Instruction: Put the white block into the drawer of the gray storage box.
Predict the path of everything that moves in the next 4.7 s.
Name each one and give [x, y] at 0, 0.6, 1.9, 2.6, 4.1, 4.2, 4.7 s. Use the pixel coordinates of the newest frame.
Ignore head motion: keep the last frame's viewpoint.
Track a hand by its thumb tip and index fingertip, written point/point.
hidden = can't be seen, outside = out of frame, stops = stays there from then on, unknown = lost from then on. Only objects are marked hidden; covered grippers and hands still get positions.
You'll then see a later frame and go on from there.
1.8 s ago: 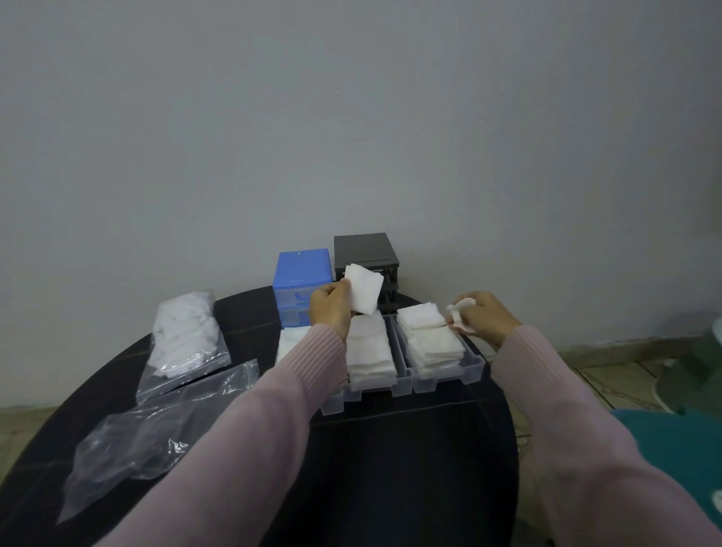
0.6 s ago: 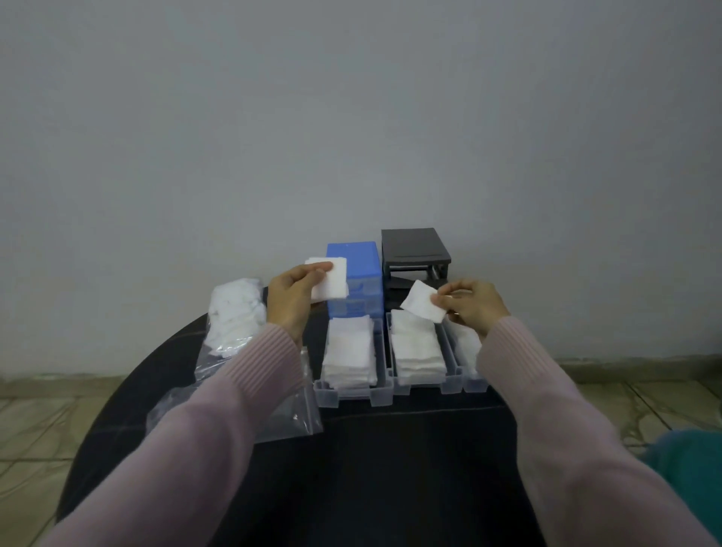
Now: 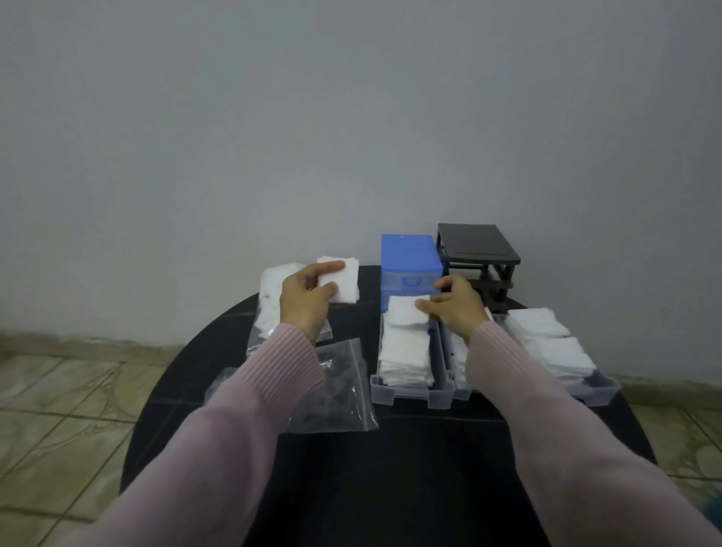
white cotton pad: [340, 280] [350, 281] [387, 284] [361, 274] [395, 300] [409, 299] [490, 303]
white cotton pad: hidden hidden [389, 285] [421, 278] hidden hidden hidden
left hand: [332, 290]/[342, 264] [340, 291]/[353, 267] [365, 277]/[371, 275] [341, 271]/[346, 270] [381, 299]/[379, 291] [392, 301]/[389, 293] [370, 301]/[381, 290]
right hand: [418, 301]/[433, 288] [414, 296]/[414, 293] [393, 284]/[399, 275] [432, 269]/[434, 263] [402, 297]/[405, 293] [418, 302]/[417, 296] [496, 299]/[511, 286]

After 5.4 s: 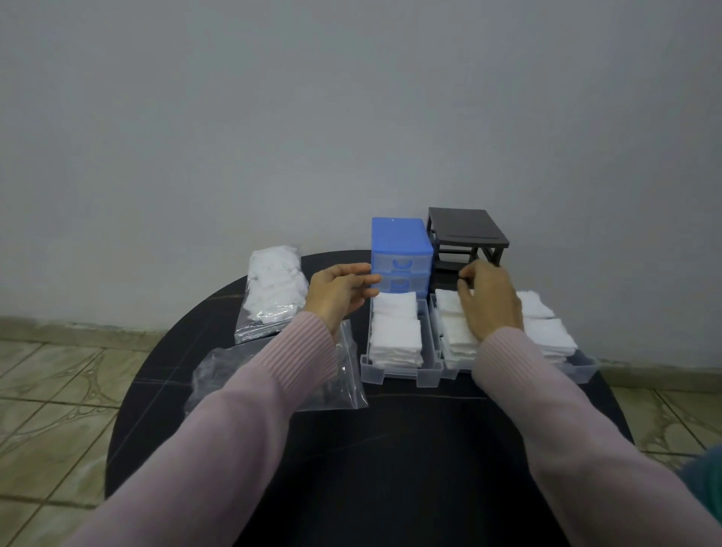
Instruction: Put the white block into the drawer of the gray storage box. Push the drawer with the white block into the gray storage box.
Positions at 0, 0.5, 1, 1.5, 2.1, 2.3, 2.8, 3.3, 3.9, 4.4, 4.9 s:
clear drawer of cotton pads: [547, 337] [547, 337] [547, 337] [547, 337] [547, 337] [639, 333] outside [629, 239] [602, 229] [591, 229] [578, 234]
left hand: [361, 277]/[372, 266] [423, 315]/[411, 284] [432, 313]/[416, 283] [483, 318]/[472, 288] [487, 337]/[473, 301] [488, 332]/[471, 301] [439, 245]/[461, 216] [430, 249]/[465, 219] stops
right hand: [462, 275]/[463, 269] [431, 312]/[445, 287] [480, 277]/[480, 264] [496, 319]/[505, 292] [498, 333]/[521, 297] [503, 332]/[525, 300] [497, 289]/[523, 257] [457, 281]/[484, 246] [459, 279]/[474, 255] [466, 269]/[472, 259] [455, 270]/[479, 254]

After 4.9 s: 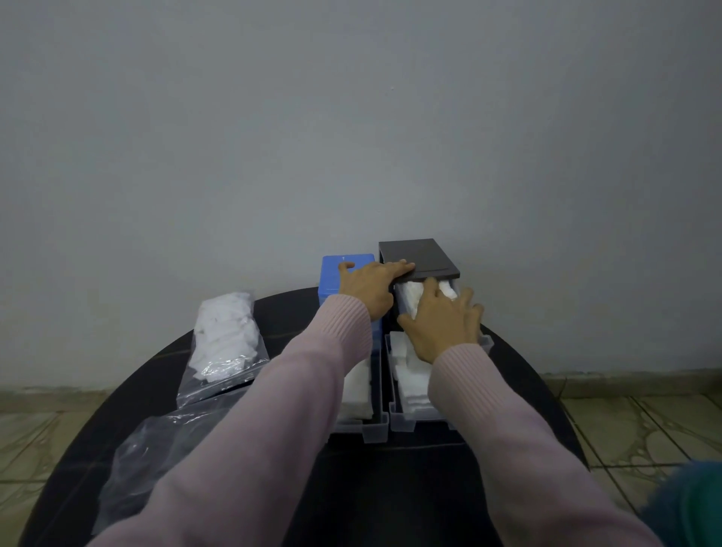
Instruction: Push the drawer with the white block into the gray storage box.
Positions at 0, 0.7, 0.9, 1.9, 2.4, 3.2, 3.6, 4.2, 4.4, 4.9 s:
clear drawer of cotton pads: [437, 316] [436, 316] [437, 314] [448, 312] [440, 303] [430, 298] [425, 297] [422, 294] stops
left hand: [373, 290]/[410, 256] [374, 290]/[408, 255] [375, 292]/[410, 255] [439, 347]/[423, 290] [437, 325]/[426, 284] [420, 312]/[414, 291] [420, 303]/[414, 286] [411, 290]/[406, 271] [412, 287]/[409, 270] [411, 281]/[407, 265]
right hand: [401, 308]/[426, 288] [400, 300]/[418, 305] [406, 297]/[423, 295] [450, 343]/[433, 291] [434, 330]/[439, 276] [429, 314]/[431, 286] [431, 302]/[431, 282] [439, 294]/[438, 283] [438, 292]/[441, 279] [441, 291]/[438, 264]

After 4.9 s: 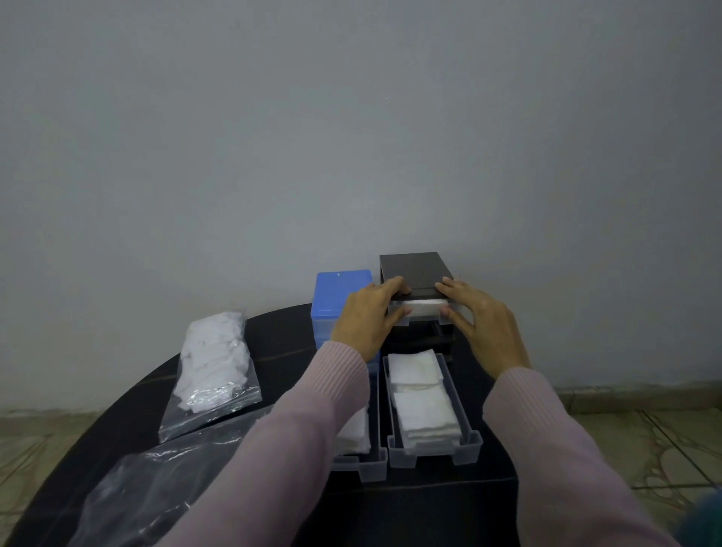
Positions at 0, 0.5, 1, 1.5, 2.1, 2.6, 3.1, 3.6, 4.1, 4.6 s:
clear drawer of cotton pads: [421, 310] [423, 308] [439, 312] stops
clear drawer of cotton pads: [425, 407] [425, 407] [425, 407] [426, 398] [433, 373] [432, 365] [433, 362] [431, 363] stops
left hand: [409, 300]/[406, 283] [408, 295]/[403, 285] [383, 315]/[398, 306] [372, 311]/[391, 294] [417, 331]/[427, 328] [409, 325]/[429, 316] [411, 329]/[433, 316] [398, 317]/[421, 306] [395, 326]/[414, 316] [391, 329]/[414, 321]
right hand: [442, 310]/[438, 281] [447, 303]/[444, 278] [457, 361]/[453, 349] [453, 390]/[453, 379] [456, 368]/[456, 350] [455, 355]/[452, 343] [458, 351]/[452, 339] [451, 348]/[434, 316] [454, 346]/[437, 318] [452, 346]/[442, 324]

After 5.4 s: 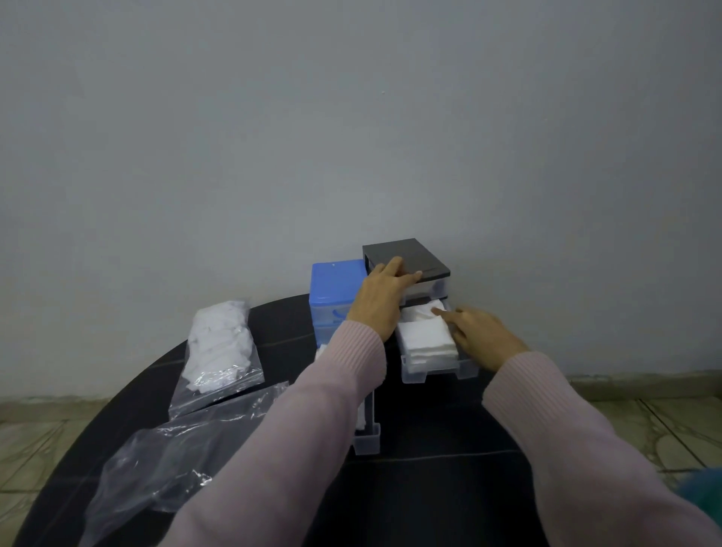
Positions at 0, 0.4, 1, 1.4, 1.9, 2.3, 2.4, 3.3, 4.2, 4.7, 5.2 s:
gray storage box: [406, 276] [407, 276] [410, 277] [410, 277] [410, 276] [411, 276] [414, 276] [426, 285] stops
left hand: [383, 290]/[416, 262] [406, 268]/[416, 252] [405, 278]/[418, 265] [401, 278]/[419, 265] [403, 276]/[419, 263] [440, 309]/[424, 268] [421, 288]/[423, 273] [431, 302]/[401, 271] [418, 309]/[395, 303] [390, 279]/[397, 273] [409, 286]/[419, 266]
right hand: [445, 321]/[430, 298] [447, 320]/[430, 296] [453, 318]/[430, 299] [456, 320]/[435, 298] [439, 318]/[430, 306] [452, 316]/[452, 300] [452, 323]/[445, 309] [447, 318]/[453, 311] [438, 302]/[450, 304] [421, 361]/[443, 286] [412, 358]/[411, 307]

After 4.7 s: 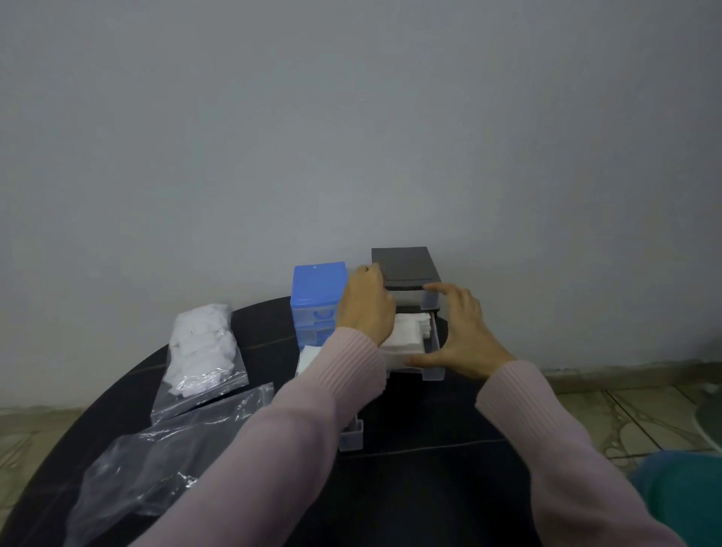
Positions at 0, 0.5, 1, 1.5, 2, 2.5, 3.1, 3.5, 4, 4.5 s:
clear drawer of cotton pads: [406, 343] [402, 341] [404, 336] [407, 334] [407, 329] [404, 328] [403, 321] stops
left hand: [371, 281]/[378, 275] [389, 287]/[399, 268] [374, 294]/[400, 266] [380, 294]/[401, 263] [392, 306]/[395, 281] [393, 328]/[394, 310] [387, 317]/[390, 277] [387, 311]/[385, 285] [372, 313]/[386, 275] [288, 401]/[299, 373]
right hand: [402, 359]/[422, 287] [393, 356]/[391, 307] [421, 381]/[421, 344] [435, 373]/[413, 327] [426, 355]/[425, 315] [425, 340]/[422, 322] [424, 335]/[427, 308] [430, 329]/[427, 295] [427, 353]/[416, 336] [357, 389]/[373, 372]

